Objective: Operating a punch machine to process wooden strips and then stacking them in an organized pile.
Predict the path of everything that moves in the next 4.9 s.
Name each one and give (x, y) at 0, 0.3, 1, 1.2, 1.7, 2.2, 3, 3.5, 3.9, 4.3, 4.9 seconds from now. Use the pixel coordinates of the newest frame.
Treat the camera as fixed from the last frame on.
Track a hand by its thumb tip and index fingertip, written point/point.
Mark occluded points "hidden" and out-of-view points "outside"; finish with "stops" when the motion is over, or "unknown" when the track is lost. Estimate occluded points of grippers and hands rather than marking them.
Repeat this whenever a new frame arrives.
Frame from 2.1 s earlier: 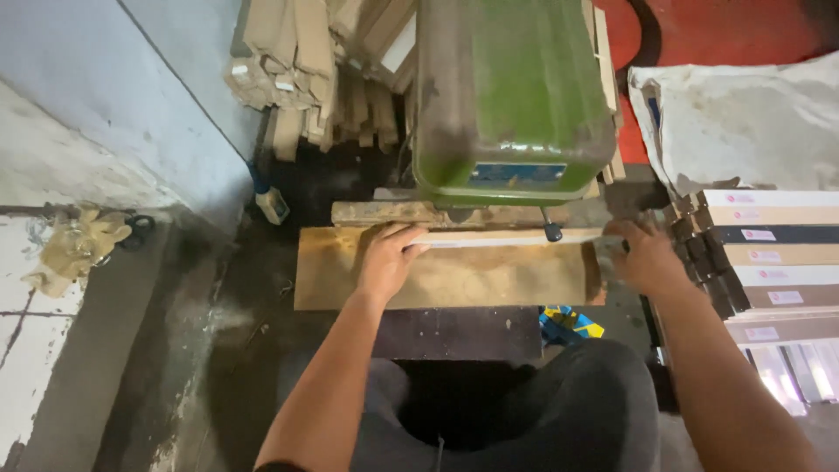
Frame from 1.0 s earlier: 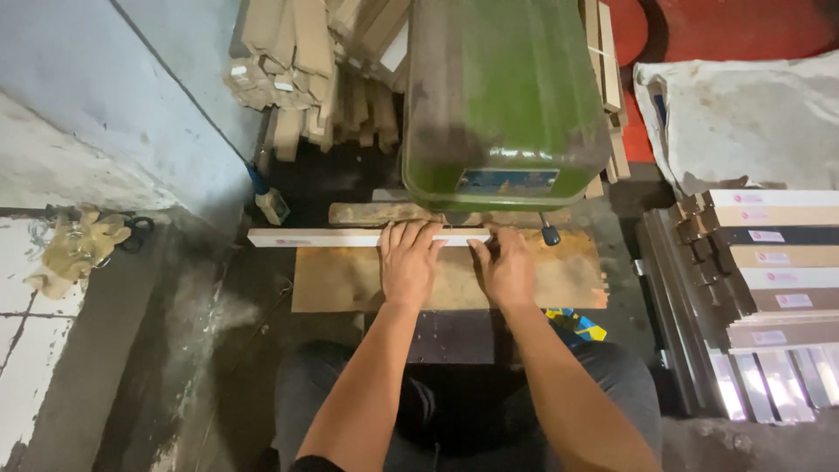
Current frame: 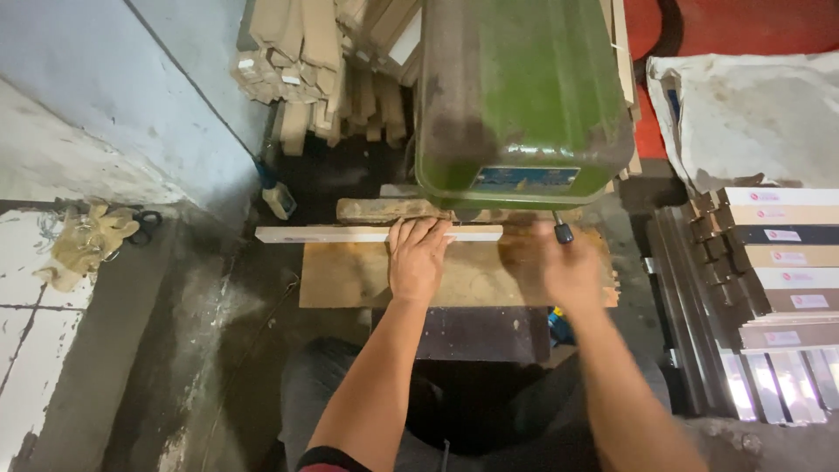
white-edged wooden strip bundle: (379, 233) (377, 235) (380, 235) (378, 235) (386, 263) (655, 434) outside outside outside outside hidden
brown labeled wooden strip bundle: (810, 336) (810, 336) (810, 336) (810, 336) (810, 336) (810, 336) (810, 336) (810, 336) (810, 336) (810, 336) outside
left hand: (451, 232)/(448, 223) (450, 234)/(446, 224) (452, 235)/(447, 226) (452, 238)/(449, 224) (401, 269)/(407, 259) outside outside outside outside outside outside
right hand: (541, 230)/(544, 241) (557, 237)/(556, 230) (572, 235)/(556, 232) (599, 296)/(574, 283) (694, 446)/(678, 427) outside unknown

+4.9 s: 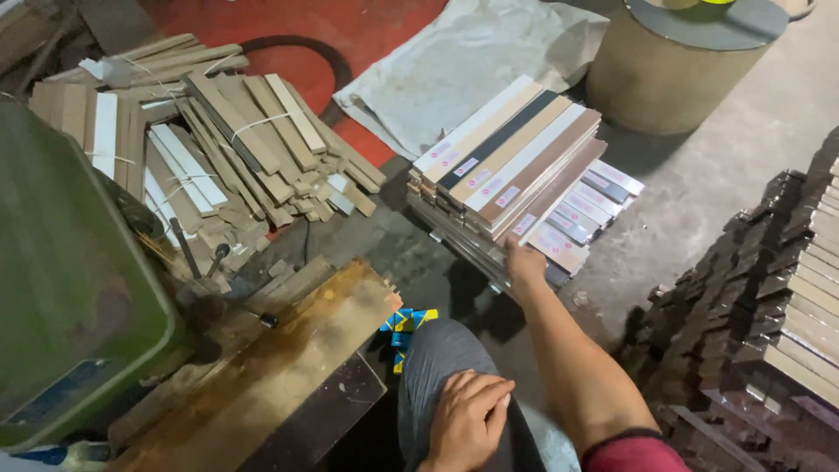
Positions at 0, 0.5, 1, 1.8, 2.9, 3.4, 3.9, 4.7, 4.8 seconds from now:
brown labeled wooden strip bundle: (556, 191) (514, 265) (381, 376) (260, 364) (248, 351) (248, 350) (247, 349) (236, 357) (231, 359)
left hand: (504, 397)/(513, 385) (465, 385)/(444, 348) outside outside (128, 452)/(155, 451) (133, 450)/(150, 448) (131, 451)/(145, 446) (170, 415)/(158, 422) (225, 388)/(207, 382)
right hand: (508, 238)/(506, 254) (467, 359)/(466, 348) (440, 318)/(442, 311) (341, 299)/(356, 287) (342, 283)/(343, 283) (348, 279)/(348, 274) (344, 279)/(344, 275) (338, 276)/(345, 281) (312, 279)/(321, 292)

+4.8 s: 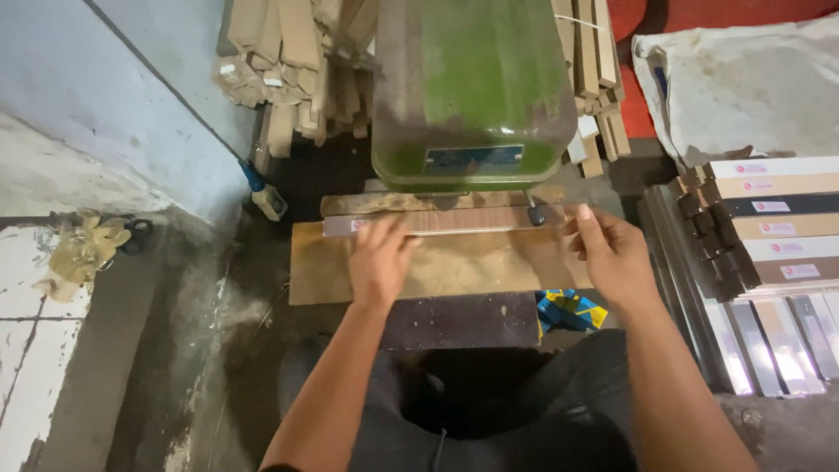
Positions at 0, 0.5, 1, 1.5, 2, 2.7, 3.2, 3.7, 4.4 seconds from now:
brown labeled wooden strip bundle: (440, 222) (438, 221) (441, 222) (444, 223) (446, 222) (447, 223) (447, 223) (446, 222) (462, 227)
machine lever with black knobs: (535, 214) (546, 204) (557, 199) (572, 167) (558, 191) (582, 149) (561, 183) (539, 213) (539, 213)
left hand: (419, 240)/(409, 225) (424, 233)/(422, 222) (426, 231)/(420, 222) (427, 234)/(420, 222) (425, 235)/(421, 225) (409, 238)/(426, 220) (410, 238)/(425, 227) (426, 236)/(424, 221) (343, 236)/(339, 237)
right hand: (584, 212)/(568, 228) (511, 181)/(508, 206) (545, 66)/(540, 72) (574, 179)/(572, 156) (564, 215)/(556, 190) (587, 144)/(593, 129) (564, 101)/(553, 75) (566, 216)/(545, 225) (580, 227)/(578, 234)

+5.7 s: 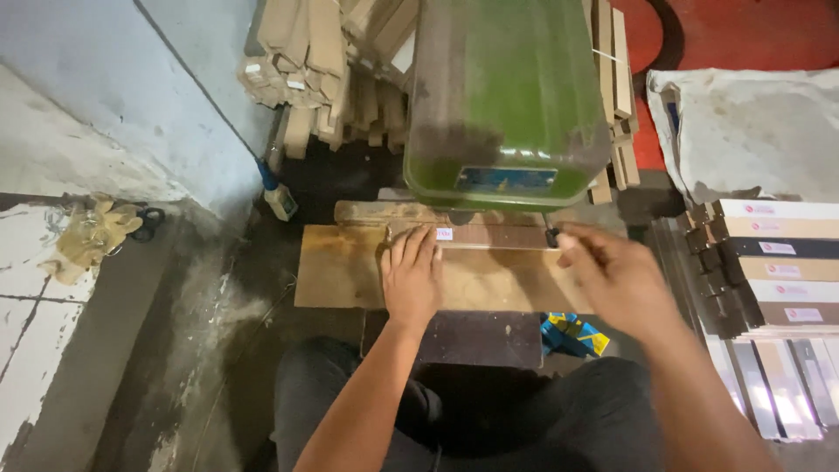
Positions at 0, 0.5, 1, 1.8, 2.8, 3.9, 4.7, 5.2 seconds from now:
brown labeled wooden strip bundle: (509, 236) (503, 236) (504, 237) (512, 237) (511, 238) (519, 241) (557, 240) (558, 239)
machine lever with black knobs: (551, 235) (569, 217) (593, 194) (577, 215) (558, 237) (549, 237) stops
left hand: (438, 251)/(435, 232) (433, 259)/(435, 233) (435, 262)/(434, 231) (440, 264)/(445, 238) (440, 256)/(445, 242) (398, 237)/(404, 247) (436, 231)/(444, 250) (434, 234)/(437, 243)
right hand: (568, 247)/(560, 238) (515, 128)/(510, 139) (606, 141)/(603, 117) (584, 240)/(578, 218) (594, 113)/(593, 91) (643, 250)/(637, 247) (668, 248)/(674, 248) (669, 248)/(690, 245)

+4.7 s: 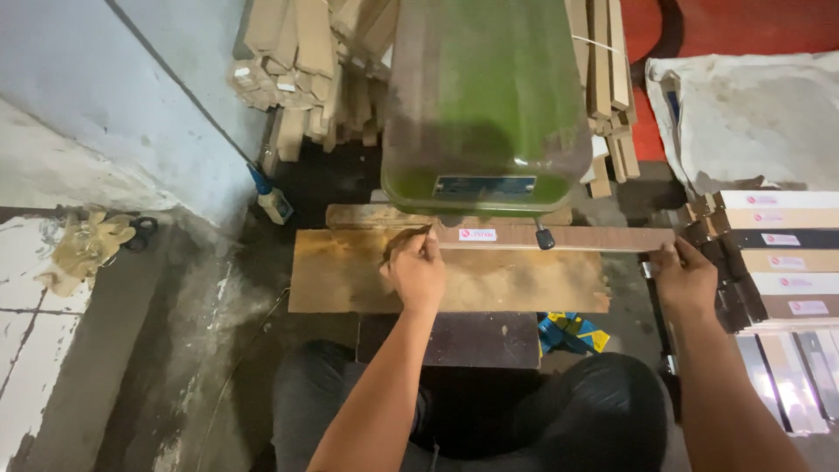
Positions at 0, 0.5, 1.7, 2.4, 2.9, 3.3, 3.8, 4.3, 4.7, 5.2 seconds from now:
brown labeled wooden strip bundle: (553, 239) (554, 238) (549, 237) (551, 238) (551, 238) (552, 239) (552, 240) (557, 239) (553, 240) (422, 257)
machine lever with black knobs: (544, 237) (544, 237) (552, 237) (566, 219) (565, 220) (598, 181) (549, 237) stops
left hand: (430, 233)/(438, 251) (427, 236)/(432, 245) (432, 235)/(431, 248) (432, 236)/(431, 249) (433, 235)/(431, 247) (433, 236)/(430, 245) (433, 239)/(432, 244) (434, 237)/(432, 246) (427, 236)/(433, 245) (297, 264)/(297, 261)
right hand: (667, 244)/(674, 243) (668, 244)/(690, 240) (588, 91)/(569, 86) (567, 238)/(568, 218) (572, 235)/(570, 218) (594, 178)/(600, 160) (562, 117)/(563, 81) (600, 229)/(578, 238) (680, 251)/(674, 248) (542, 271)/(540, 264)

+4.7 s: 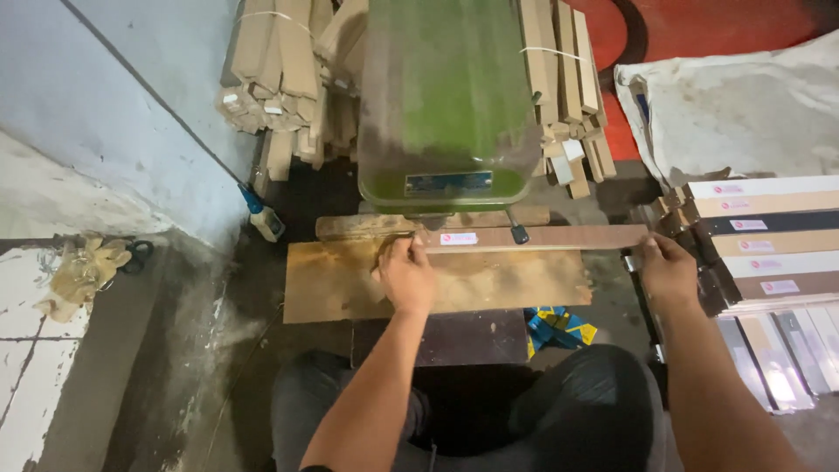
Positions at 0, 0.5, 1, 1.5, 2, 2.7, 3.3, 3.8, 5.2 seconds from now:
brown labeled wooden strip bundle: (532, 237) (410, 262) (382, 244) stops
machine lever with black knobs: (518, 232) (518, 232) (518, 232) (518, 232) (508, 227) (534, 221) (533, 210) (533, 212) (529, 230)
left hand: (413, 242)/(419, 250) (289, 275)/(289, 274) (262, 257)/(265, 257) (274, 245)/(262, 240) (420, 260)/(415, 239) (414, 260)/(412, 237) (418, 270)/(416, 241) stops
right hand: (651, 240)/(647, 239) (524, 268)/(522, 262) (499, 245)/(499, 241) (505, 245)/(504, 242) (513, 231)/(511, 255) (518, 126)/(513, 114) (544, 232)/(536, 214) (539, 230)/(536, 217) (528, 226)/(520, 242)

